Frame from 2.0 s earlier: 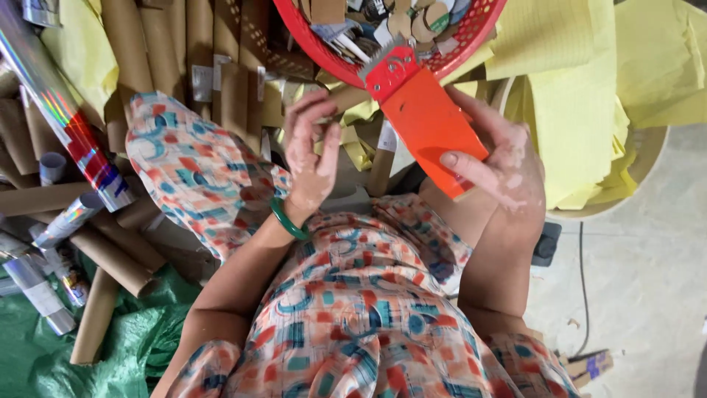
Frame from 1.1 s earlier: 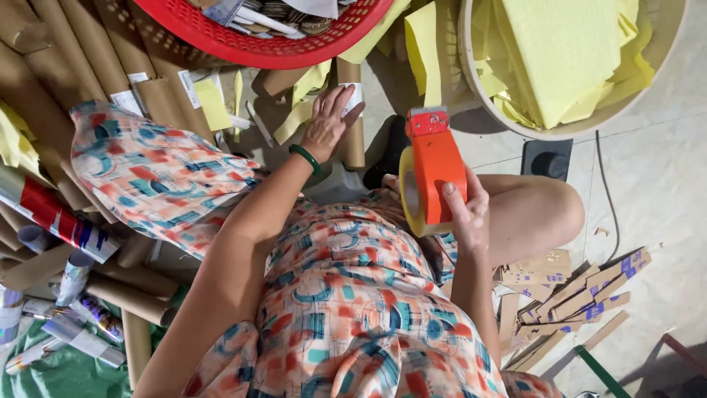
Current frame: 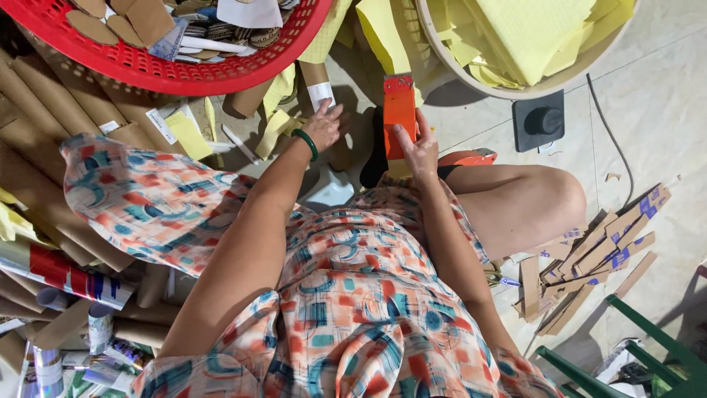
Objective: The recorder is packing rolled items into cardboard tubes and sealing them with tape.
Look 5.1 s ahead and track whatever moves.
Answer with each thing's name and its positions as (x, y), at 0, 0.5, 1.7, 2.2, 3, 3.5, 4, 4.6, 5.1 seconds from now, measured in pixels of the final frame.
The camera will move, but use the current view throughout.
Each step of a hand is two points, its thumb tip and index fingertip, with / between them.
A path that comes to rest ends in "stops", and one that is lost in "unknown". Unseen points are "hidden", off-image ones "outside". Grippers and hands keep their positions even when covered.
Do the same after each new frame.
orange tape dispenser: (400, 124) (401, 123) (324, 120) (314, 131) (300, 137) (286, 143) (282, 144) stops
cardboard tube with white label: (324, 108) (335, 103) (250, 123) (253, 126) (195, 148) (197, 150) (196, 150) (168, 172) (136, 192)
left hand: (335, 135)/(333, 131) (346, 130)/(351, 125) (278, 130)/(238, 100) (281, 142)/(241, 101) (240, 142)/(193, 120) (253, 148)/(194, 122) (258, 142)/(199, 114) (239, 147)/(184, 130) (243, 156)/(157, 127)
right hand: (397, 128)/(415, 108) (399, 125)/(417, 106) (327, 135)/(339, 99) (314, 147)/(325, 107) (303, 152)/(313, 111) (289, 161)/(300, 118) (283, 164)/(295, 118) stops

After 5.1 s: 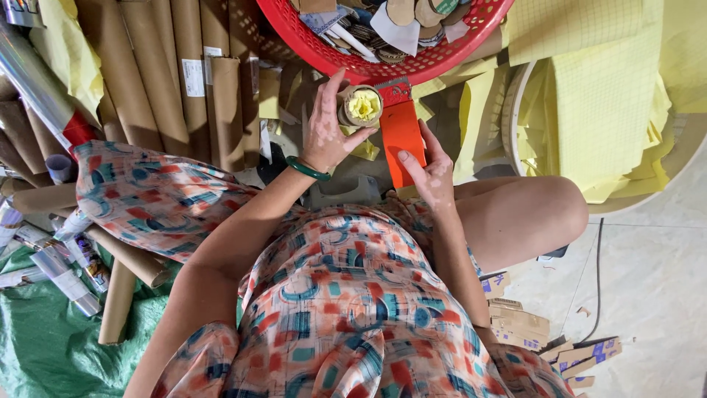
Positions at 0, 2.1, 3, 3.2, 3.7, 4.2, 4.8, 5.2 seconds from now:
orange tape dispenser: (401, 136) (432, 135) (425, 152) (424, 153) (421, 172) (464, 165) (421, 143) (417, 142)
right hand: (400, 153)/(422, 123) (429, 158)/(453, 125) (423, 174)/(447, 141) (422, 175)/(447, 141) (438, 211)/(446, 152) (484, 189)/(479, 138) (423, 158)/(429, 117) (423, 177)/(411, 131)

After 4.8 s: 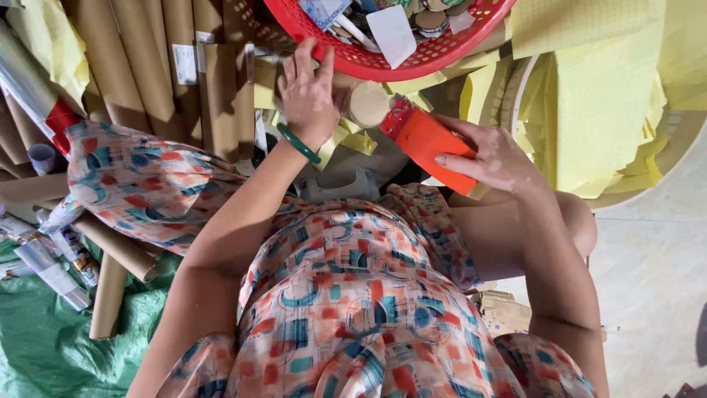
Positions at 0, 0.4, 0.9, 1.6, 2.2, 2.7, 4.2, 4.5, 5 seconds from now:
orange tape dispenser: (431, 146) (427, 145) (446, 147) (445, 153) (488, 162) (414, 139) (437, 146) (445, 158) (447, 160)
cardboard tube with white label: (358, 105) (365, 111) (359, 111) (355, 110) (352, 109) (346, 110) (348, 105) (338, 118) (285, 27)
brown cardboard disc: (369, 103) (374, 105) (364, 105) (363, 108) (362, 110) (350, 104) (353, 96) (423, 97) hidden
left hand: (346, 82)/(340, 76) (387, 108)/(377, 80) (366, 136)/(381, 74) (376, 94)/(382, 69) (293, 74)/(295, 74) (341, 94)/(332, 71) (359, 118)/(339, 80) (379, 125)/(379, 75) (363, 117)/(371, 97)
right hand: (434, 163)/(439, 119) (432, 180)/(422, 133) (454, 169)/(456, 125) (481, 186)/(465, 123) (507, 182)/(491, 138) (418, 158)/(417, 113) (419, 174)/(429, 125) (421, 182)/(430, 137) (426, 182)/(435, 138)

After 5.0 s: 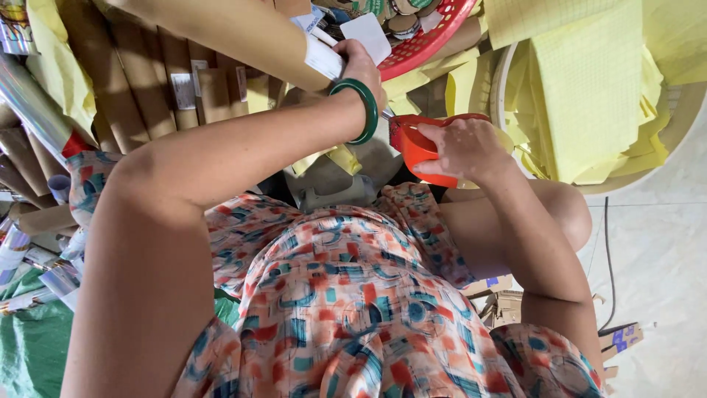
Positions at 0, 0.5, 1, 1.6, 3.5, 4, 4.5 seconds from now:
orange tape dispenser: (436, 149) (437, 147) (436, 148) (434, 147) (422, 102) (411, 102) (411, 105)
cardboard tube with white label: (260, 39) (322, 43) (348, 92) (342, 112) (330, 122) stops
left hand: (348, 117)/(355, 96) (317, 80)/(326, 76) (337, 121)/(361, 81) (346, 115)/(372, 88) unknown
right hand: (417, 173)/(423, 129) (416, 172)/(425, 126) (415, 173)/(425, 127) (415, 175)/(423, 124) (414, 141)/(433, 74) (410, 139)/(426, 73) (409, 143)/(425, 79)

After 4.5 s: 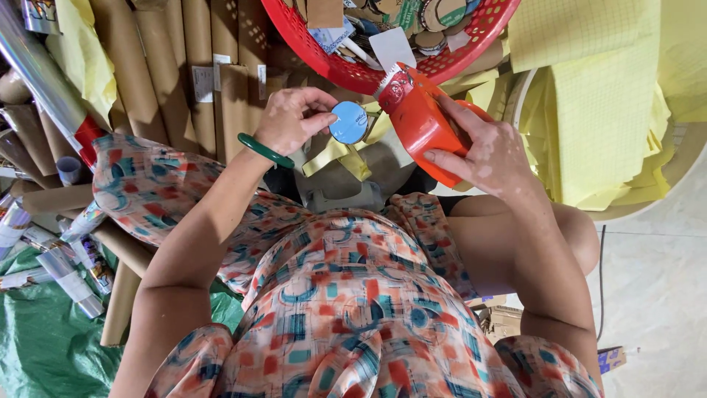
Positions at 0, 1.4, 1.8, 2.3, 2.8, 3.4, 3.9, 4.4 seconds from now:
orange tape dispenser: (429, 124) (415, 135) (473, 169) (419, 159) (415, 161) (445, 145) (419, 156) (465, 154)
cardboard tube with white label: (346, 130) (346, 130) (346, 130) (346, 130) (346, 134) (346, 125) (351, 115) (351, 115)
blue cardboard disc: (348, 122) (345, 125) (345, 125) (345, 125) (347, 129) (349, 122) (353, 108) (353, 108)
left hand: (331, 117)/(334, 106) (349, 76)/(355, 68) (289, 91)/(297, 88) (326, 114)/(327, 110) (370, 133)/(346, 106) (351, 152)/(357, 83) (350, 111)/(358, 107) (306, 88)/(308, 90)
right hand: (424, 159)/(444, 100) (443, 174)/(443, 102) (502, 194)/(484, 159) (424, 178)/(423, 134) (409, 191)/(410, 143) (463, 173)/(456, 134) (452, 191)/(436, 125) (488, 173)/(470, 158)

